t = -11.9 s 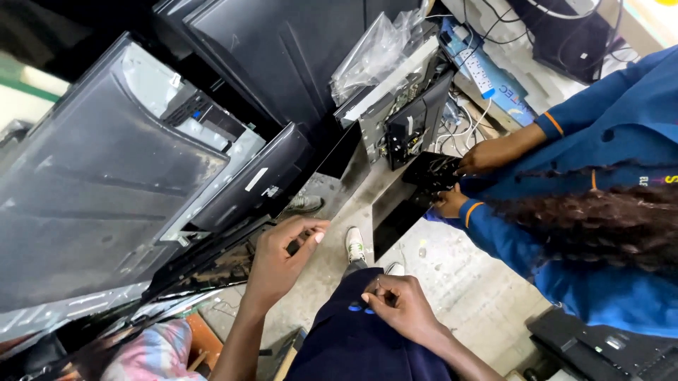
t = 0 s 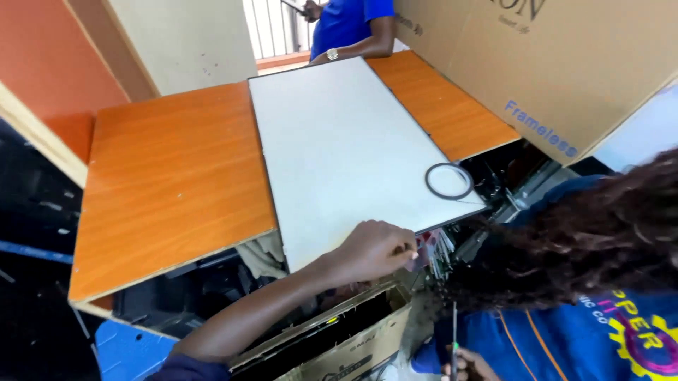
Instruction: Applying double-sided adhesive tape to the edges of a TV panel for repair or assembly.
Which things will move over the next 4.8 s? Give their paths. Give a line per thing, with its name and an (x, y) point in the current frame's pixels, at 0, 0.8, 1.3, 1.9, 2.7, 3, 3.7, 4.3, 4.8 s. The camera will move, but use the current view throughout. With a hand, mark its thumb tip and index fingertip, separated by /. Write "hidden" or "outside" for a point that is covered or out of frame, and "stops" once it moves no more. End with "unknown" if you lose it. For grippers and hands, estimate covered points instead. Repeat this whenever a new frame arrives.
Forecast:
black and green scissors: (454, 347) (500, 284) (552, 261) (530, 238) (510, 237) (506, 234) (499, 235) stops
left hand: (415, 252)/(415, 262) (478, 203)/(482, 202) (475, 198)/(481, 203) (486, 199)/(487, 202) (498, 201)/(495, 202) stops
right hand: (453, 346)/(465, 362) (481, 305)/(493, 278) (530, 282)/(542, 253) (547, 259)/(537, 235) (537, 254)/(520, 231) (529, 253)/(516, 230) (522, 257)/(524, 244) (519, 261)/(515, 243) (519, 262)/(515, 241)

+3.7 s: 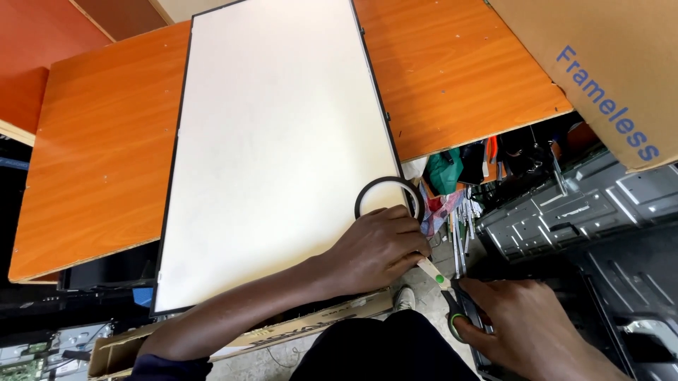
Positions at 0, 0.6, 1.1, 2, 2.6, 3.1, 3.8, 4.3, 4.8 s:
white TV panel with black frame: (281, 150) (281, 150) (281, 150) (281, 150) (281, 150) (281, 150) (281, 150) (281, 150) (285, 131)
thin black tape roll: (389, 206) (389, 206) (389, 206) (389, 206) (389, 206) (384, 201) (364, 203) (353, 203) (361, 202)
black and green scissors: (443, 282) (442, 282) (442, 282) (438, 278) (437, 278) (461, 267) (420, 283) (485, 247) (454, 256)
left hand: (426, 255)/(424, 254) (426, 255)/(424, 254) (427, 254)/(424, 255) (425, 255)/(426, 255) (424, 254)/(424, 254) (412, 233)/(415, 236) (361, 219)/(359, 224) (327, 236)/(332, 223) (348, 187)/(326, 183)
right hand: (459, 324)/(472, 304) (459, 323)/(463, 296) (459, 325)/(466, 292) (450, 318)/(468, 297) (452, 319)/(460, 290) (475, 302)/(476, 265) (436, 306)/(426, 264) (467, 275)/(479, 237) (422, 272)/(429, 256)

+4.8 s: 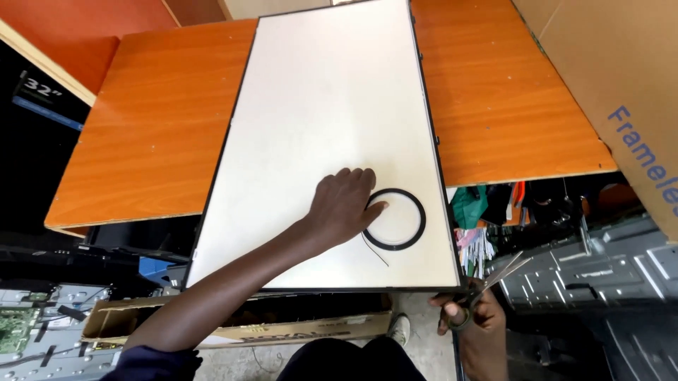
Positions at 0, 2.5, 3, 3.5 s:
white TV panel with black frame: (331, 138) (396, 124) (397, 142) (387, 132)
thin black tape roll: (392, 219) (325, 241) (413, 274) (431, 251)
left hand: (385, 202)/(365, 194) (311, 202)/(317, 214) (400, 232)/(412, 248) (416, 215)/(428, 221)

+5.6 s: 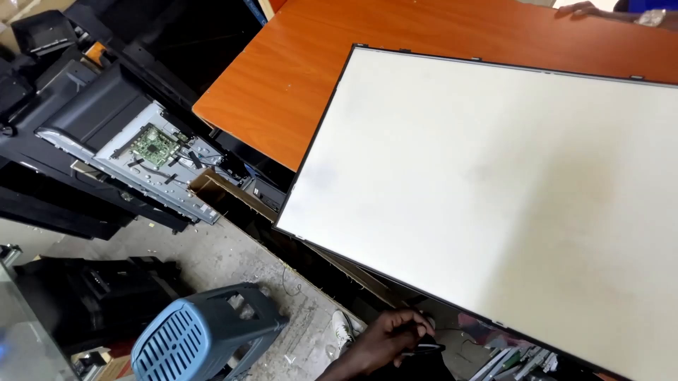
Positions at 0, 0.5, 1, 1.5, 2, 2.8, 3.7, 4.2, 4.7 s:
thin black tape roll: (424, 347) (376, 345) (340, 357) (325, 333) (324, 334) (318, 302) (282, 245) stops
left hand: (425, 331)/(432, 335) (376, 332)/(386, 331) (337, 334)/(342, 340) (254, 320)/(287, 317) (290, 344)/(293, 341) (288, 302)/(291, 292) (263, 234)/(269, 234) (270, 232)/(277, 236) (270, 233)/(276, 235)

